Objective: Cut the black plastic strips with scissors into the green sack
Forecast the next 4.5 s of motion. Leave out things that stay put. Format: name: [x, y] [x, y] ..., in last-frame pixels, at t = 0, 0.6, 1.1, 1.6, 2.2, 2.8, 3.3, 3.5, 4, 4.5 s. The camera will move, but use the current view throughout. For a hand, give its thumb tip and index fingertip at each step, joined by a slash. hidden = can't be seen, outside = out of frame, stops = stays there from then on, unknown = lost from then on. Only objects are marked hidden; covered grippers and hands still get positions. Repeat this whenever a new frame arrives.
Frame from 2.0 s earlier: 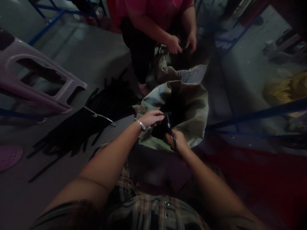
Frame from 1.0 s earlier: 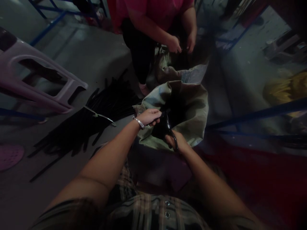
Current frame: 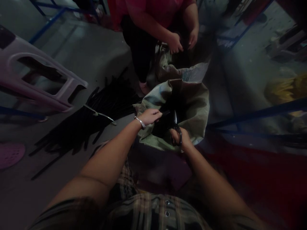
black-handled scissors: [176, 126] [170, 130] stops
right hand: [171, 131]/[173, 136] [167, 135]/[169, 138] stops

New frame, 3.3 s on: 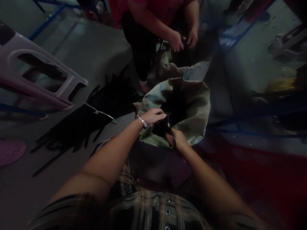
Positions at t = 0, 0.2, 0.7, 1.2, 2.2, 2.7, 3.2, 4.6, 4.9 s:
left hand: [167, 116]/[165, 118] [167, 115]/[164, 118] [166, 110]/[165, 116] [167, 114]/[165, 120] [166, 115]/[164, 117] [166, 114]/[164, 117] [165, 111]/[163, 115] [166, 112]/[163, 113] [168, 114]/[164, 114]

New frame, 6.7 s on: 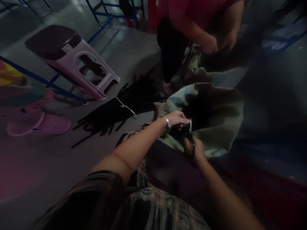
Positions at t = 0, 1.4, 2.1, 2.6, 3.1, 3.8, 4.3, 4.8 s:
black-handled scissors: [189, 135] [186, 132] [187, 134] [187, 132] [207, 128] [214, 129] [219, 131] [203, 130]
black plastic strip: hidden hidden [140, 108] [134, 90] [145, 103] [164, 123] [188, 115] [197, 116]
left hand: [192, 121]/[185, 121] [136, 116]/[134, 113] [140, 113]/[138, 111] [134, 94]/[131, 90] [148, 106]/[148, 103] [141, 121]/[148, 120] [179, 120]/[186, 114] [194, 121]/[195, 115]
right hand: [186, 139]/[187, 144] [180, 134]/[183, 140] [180, 135]/[184, 141] [181, 136]/[184, 141] [206, 119]/[197, 123] unknown

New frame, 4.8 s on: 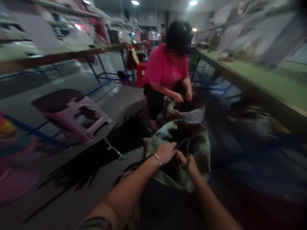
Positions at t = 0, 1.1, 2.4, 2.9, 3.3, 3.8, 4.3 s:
black plastic strip: [177, 146] [172, 143] stops
left hand: [176, 151]/[176, 146] [173, 147]/[172, 145] [172, 146]/[171, 144] [172, 146]/[170, 143] stops
right hand: [177, 152]/[177, 154] [175, 157]/[179, 159] [174, 159]/[179, 160] [174, 160]/[179, 161] [174, 160]/[179, 161] [175, 158]/[178, 162] [174, 159]/[177, 164]

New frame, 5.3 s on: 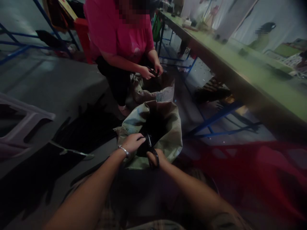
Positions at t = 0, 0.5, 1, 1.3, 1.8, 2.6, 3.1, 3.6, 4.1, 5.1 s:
black-handled scissors: [152, 149] [153, 153] [154, 147] [156, 143] [159, 142] [155, 143] stops
black plastic strip: [145, 137] [147, 141] [148, 135] [150, 133] [150, 128] [149, 131] stops
left hand: [145, 139]/[145, 140] [147, 141]/[146, 143] [148, 135]/[147, 138] [150, 132]/[149, 135] [150, 129]/[150, 130] [150, 133]/[149, 134] stops
right hand: [149, 153]/[150, 159] [150, 156]/[151, 163] [151, 148]/[152, 154] [153, 146]/[154, 151] [156, 147]/[155, 151] [152, 149]/[155, 153] [151, 150]/[155, 156] [152, 150]/[155, 155] [154, 151]/[155, 155] [153, 153]/[154, 152]

